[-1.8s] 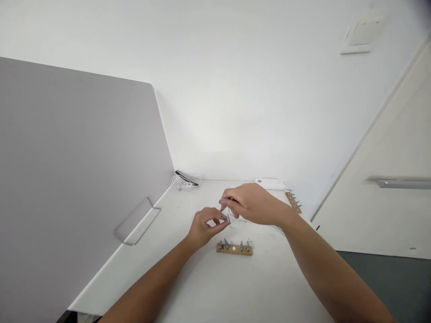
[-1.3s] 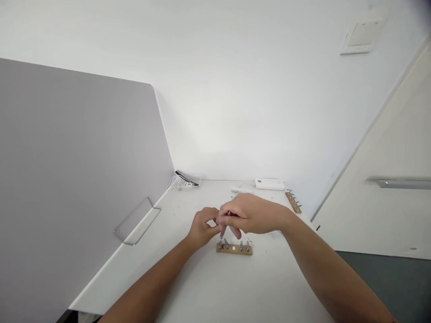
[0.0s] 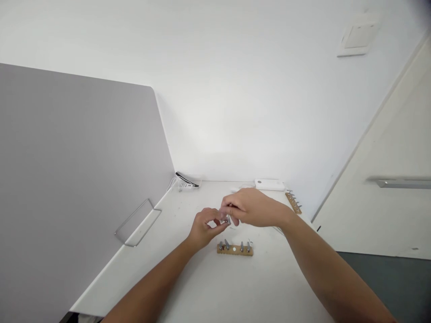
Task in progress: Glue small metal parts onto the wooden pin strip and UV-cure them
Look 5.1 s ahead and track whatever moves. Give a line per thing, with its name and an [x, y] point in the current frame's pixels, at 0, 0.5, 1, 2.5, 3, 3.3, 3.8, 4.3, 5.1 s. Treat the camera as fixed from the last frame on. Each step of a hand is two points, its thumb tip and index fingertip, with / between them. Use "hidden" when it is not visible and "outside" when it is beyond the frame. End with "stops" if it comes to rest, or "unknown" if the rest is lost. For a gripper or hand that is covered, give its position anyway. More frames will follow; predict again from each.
thin pink stick tool: [229, 207] [232, 213] [239, 208] [235, 210] [237, 198] [231, 206] [236, 208] [235, 195] [238, 197]
right hand: [224, 207]/[228, 219] [225, 219]/[233, 231] [232, 214]/[239, 225] [229, 214]/[237, 226] [233, 201]/[237, 213] [226, 206]/[231, 219] [229, 213]/[238, 226] [230, 198]/[235, 210] [232, 202]/[237, 214]

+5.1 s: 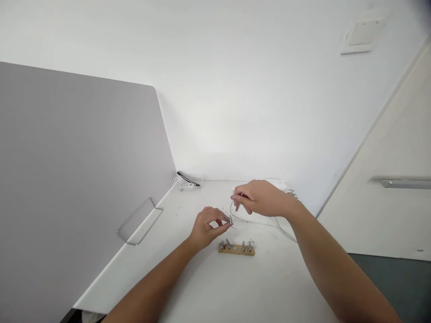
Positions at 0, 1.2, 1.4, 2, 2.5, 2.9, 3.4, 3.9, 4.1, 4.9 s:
thin pink stick tool: [240, 196] [234, 198] [238, 196] [234, 198] [239, 195] [233, 204] [240, 205] [241, 201] [235, 215] [235, 212]
right hand: [233, 201]/[239, 213] [228, 198]/[232, 210] [232, 201]/[237, 213] [227, 200]/[229, 212] [233, 201]/[238, 213] [228, 206]/[231, 220] [234, 209]/[243, 223] [234, 207]/[243, 220] [226, 221]/[235, 235] [228, 215]/[237, 229]

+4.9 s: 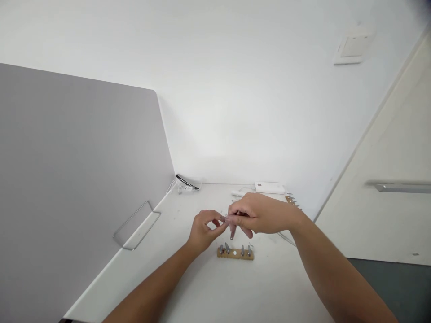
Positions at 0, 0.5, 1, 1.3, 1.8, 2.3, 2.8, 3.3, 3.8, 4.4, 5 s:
small metal pin holder with tip: [224, 220] [227, 222] [228, 222] [228, 223] [228, 223] [227, 220] [226, 219] [233, 225] stops
thin pink stick tool: [235, 214] [240, 206] [238, 194] [240, 201] [249, 204] [262, 219] [264, 221] [250, 231] [249, 233] [251, 235] [249, 245]
left hand: [228, 222]/[224, 226] [229, 225]/[225, 226] [230, 225]/[225, 227] [230, 226]/[226, 227] [230, 226]/[228, 227] [227, 221]/[226, 222] [227, 222]/[225, 221] [233, 227]/[232, 227] stops
right hand: [228, 218]/[237, 232] [233, 210]/[241, 223] [231, 198]/[233, 209] [234, 202]/[236, 218] [252, 211]/[244, 207] [265, 221]/[255, 215] [269, 223]/[257, 218] [255, 236]/[244, 230] [253, 237]/[242, 233] [256, 238]/[244, 234] [253, 239]/[243, 247]

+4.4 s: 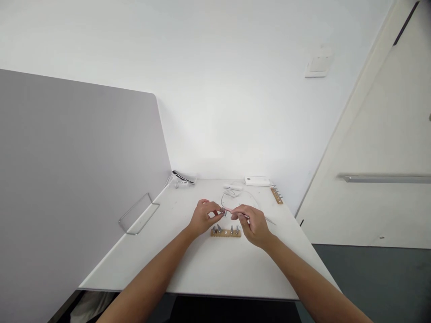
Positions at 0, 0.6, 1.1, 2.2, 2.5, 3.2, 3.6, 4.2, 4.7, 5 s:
thin pink stick tool: [236, 213] [235, 220] [242, 207] [234, 217] [240, 208] [238, 210] [233, 218] [232, 221] [240, 214] [233, 215]
right hand: [240, 214]/[231, 212] [237, 215]/[230, 223] [245, 206]/[237, 209] [235, 214]/[227, 216] [242, 207]/[235, 210] [241, 208]/[234, 213] [235, 214]/[228, 217] [234, 216]/[228, 223] [242, 209]/[237, 219] [237, 213]/[230, 217]

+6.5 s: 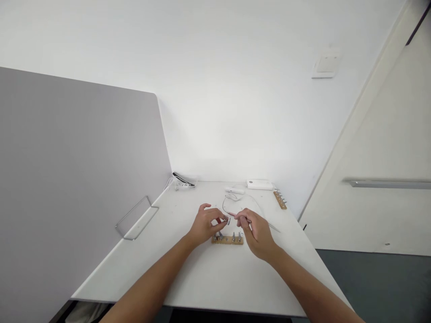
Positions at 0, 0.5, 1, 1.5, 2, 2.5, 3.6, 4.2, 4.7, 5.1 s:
thin pink stick tool: [238, 217] [240, 231] [241, 214] [236, 227] [242, 221] [238, 217] [243, 216] [239, 217] [240, 230] [244, 212]
right hand: [242, 218]/[236, 219] [243, 222]/[239, 235] [245, 216]/[239, 218] [241, 223]/[237, 232] [245, 217]/[242, 226] [244, 217]/[238, 221] [247, 214]/[243, 221] [244, 217]/[238, 220] [242, 221]/[239, 233] [249, 212]/[243, 215]

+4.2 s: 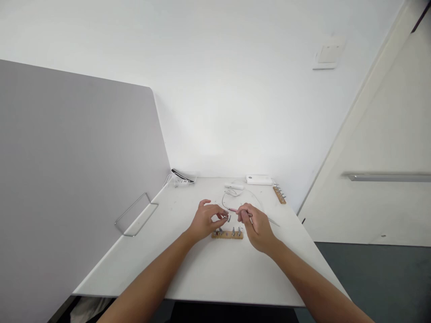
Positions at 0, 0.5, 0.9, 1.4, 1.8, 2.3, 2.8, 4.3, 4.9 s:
thin pink stick tool: [238, 212] [239, 225] [244, 207] [239, 226] [240, 209] [242, 223] [242, 206] [237, 223] [242, 224]
left hand: [226, 218]/[226, 217] [227, 218]/[226, 217] [226, 218]/[227, 218] [228, 219]/[227, 218] [230, 221]/[226, 219] [231, 222]/[227, 221] stops
right hand: [244, 211]/[238, 215] [241, 216]/[239, 228] [248, 207]/[242, 210] [241, 217]/[239, 229] [247, 209]/[240, 213] [245, 212]/[243, 224] [248, 207]/[242, 210] [242, 215]/[238, 226] [244, 214]/[243, 227]

